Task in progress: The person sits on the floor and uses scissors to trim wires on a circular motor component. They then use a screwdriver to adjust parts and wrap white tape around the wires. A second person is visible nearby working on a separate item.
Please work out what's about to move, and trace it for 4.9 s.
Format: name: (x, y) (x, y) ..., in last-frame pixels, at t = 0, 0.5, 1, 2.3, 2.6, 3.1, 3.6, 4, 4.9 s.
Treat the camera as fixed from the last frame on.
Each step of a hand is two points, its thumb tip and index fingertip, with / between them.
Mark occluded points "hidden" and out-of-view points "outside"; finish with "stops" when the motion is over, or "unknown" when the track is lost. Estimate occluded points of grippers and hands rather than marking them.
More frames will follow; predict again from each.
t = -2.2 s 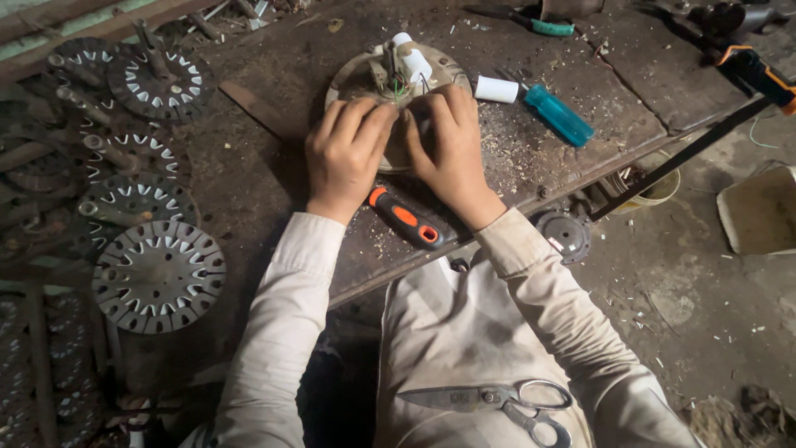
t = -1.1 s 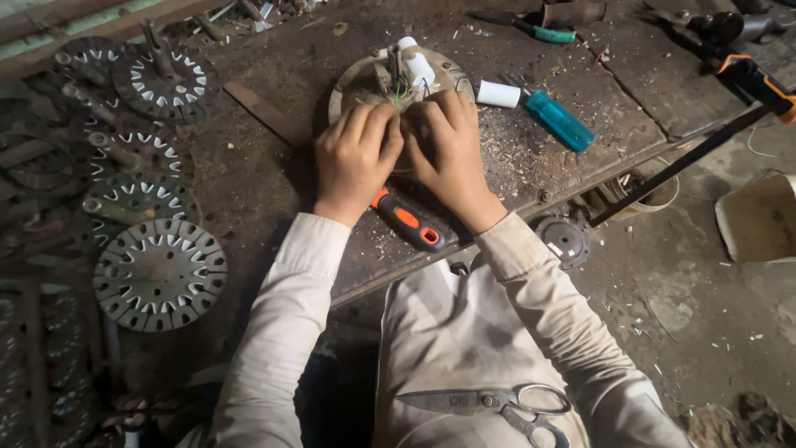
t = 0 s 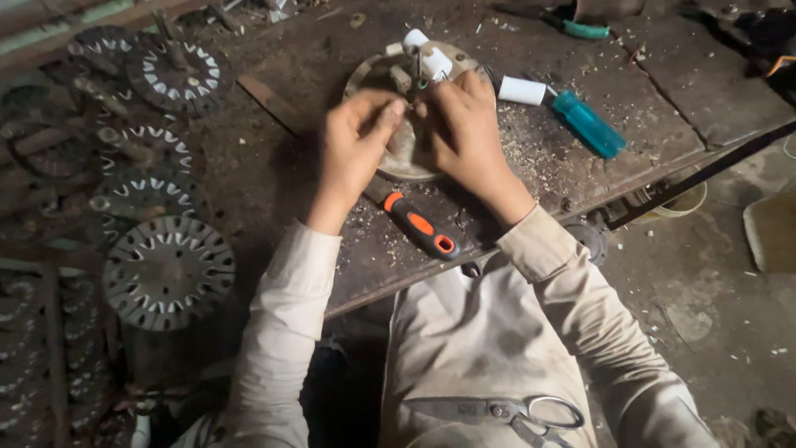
left hand: (393, 109)/(399, 102) (409, 115)/(407, 105) (405, 112)/(398, 115) (402, 118)/(402, 96) (406, 113)/(406, 110) (405, 120)/(404, 106) (403, 113)/(410, 118) (410, 110)/(409, 110) (405, 117)/(409, 127)

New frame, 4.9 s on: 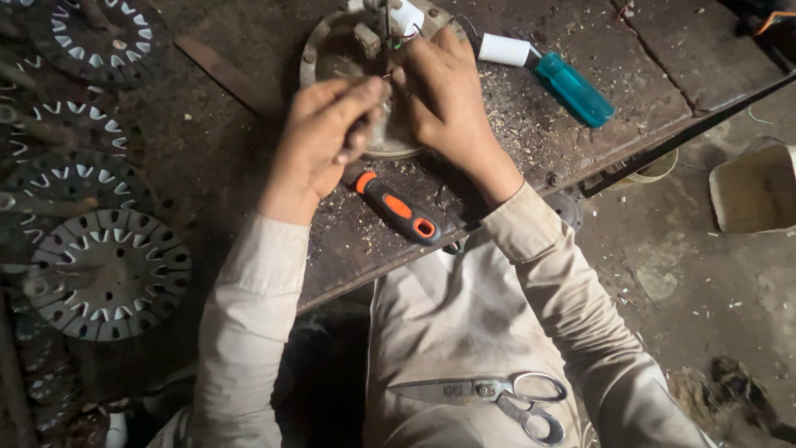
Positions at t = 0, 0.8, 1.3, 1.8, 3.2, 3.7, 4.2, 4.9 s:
left hand: (375, 83)/(381, 94) (381, 85)/(375, 95) (378, 93)/(379, 74) (383, 87)/(370, 76) (380, 88)/(377, 75) (379, 94)/(378, 81) (381, 90)/(378, 80) (383, 92)/(386, 75)
right hand: (402, 82)/(401, 66) (411, 96)/(409, 69) (403, 83)/(405, 69) (405, 87)/(408, 71) (409, 76)/(414, 65) (403, 84)/(416, 71) (406, 69)/(426, 59) (404, 84)/(419, 72)

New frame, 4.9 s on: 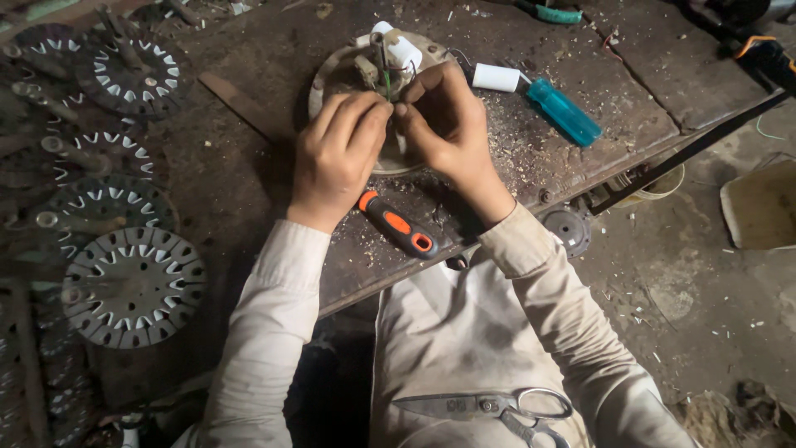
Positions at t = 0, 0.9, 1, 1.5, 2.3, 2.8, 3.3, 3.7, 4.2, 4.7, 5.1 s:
left hand: (382, 118)/(384, 104) (366, 103)/(362, 81) (361, 110)/(370, 93) (379, 103)/(382, 115) (378, 104)/(385, 107) (381, 102)/(377, 105) (383, 114)/(373, 102) (375, 110)/(382, 113) (376, 115)/(377, 100) (382, 114)/(368, 100) (376, 114)/(375, 100)
right hand: (403, 111)/(416, 100) (398, 108)/(396, 87) (397, 106)/(398, 88) (398, 120)/(393, 93) (401, 113)/(396, 89) (401, 111)/(397, 92) stops

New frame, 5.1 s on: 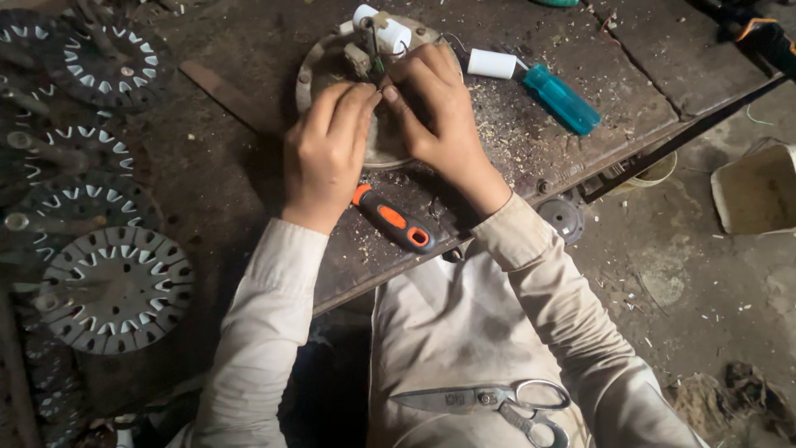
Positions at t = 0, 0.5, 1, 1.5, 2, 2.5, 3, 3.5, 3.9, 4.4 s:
left hand: (368, 103)/(367, 89) (363, 97)/(362, 84) (373, 90)/(377, 105) (373, 103)/(368, 89) (372, 100)/(367, 88) (384, 95)/(377, 94) (358, 81)/(354, 71) (364, 80)/(353, 39) (369, 83)/(362, 55) (372, 93)/(366, 59)
right hand: (389, 93)/(394, 81) (391, 94)/(398, 80) (390, 96)/(394, 82) (393, 91)/(398, 77) (393, 88)/(397, 79) (404, 68)/(429, 47) (438, 59)/(442, 56) (415, 58)/(424, 50) (446, 46)/(458, 47) (548, 99)/(582, 77)

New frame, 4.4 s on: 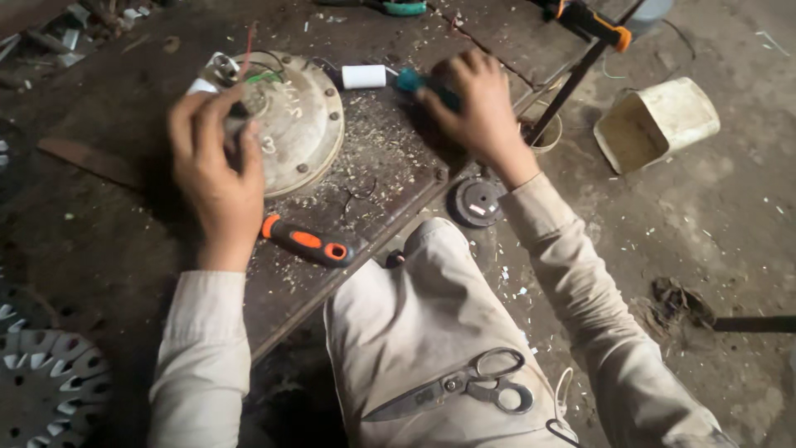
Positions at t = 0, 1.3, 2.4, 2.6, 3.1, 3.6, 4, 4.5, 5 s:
round metal fan motor with wires: (267, 124) (272, 117) (264, 117) (263, 111) (263, 152) (255, 147) (277, 91) hidden hidden
large metal scissors: (455, 383) (455, 383) (473, 237) (472, 78) (465, 78) (459, 83) (459, 83) hidden hidden
left hand: (254, 123)/(236, 91) (272, 125)/(193, 41) (265, 127)/(233, 62) (262, 134)/(226, 65) (266, 173)/(235, 125) (277, 159)/(237, 121) (297, 101)/(269, 55) unknown
right hand: (423, 93)/(445, 69) (459, 193)/(466, 147) (477, 262)/(472, 236) (489, 108)/(482, 72) (457, 96)/(441, 75) (736, 178)/(751, 161) outside/(765, 183) outside unknown

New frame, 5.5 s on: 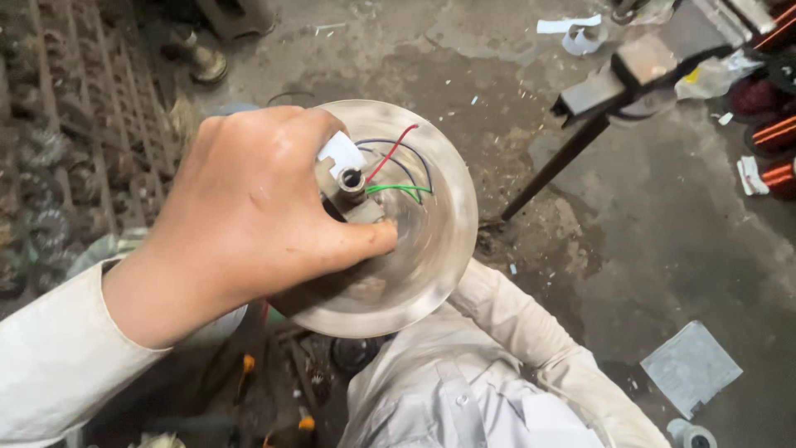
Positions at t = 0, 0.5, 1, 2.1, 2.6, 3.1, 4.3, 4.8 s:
round metal fan motor with wires: (361, 218) (390, 31) outside outside outside outside outside outside
left hand: (384, 228)/(331, 161) outside outside outside outside outside outside outside
right hand: (403, 181)/(348, 177) (428, 29)/(389, 35) outside outside outside outside outside unknown

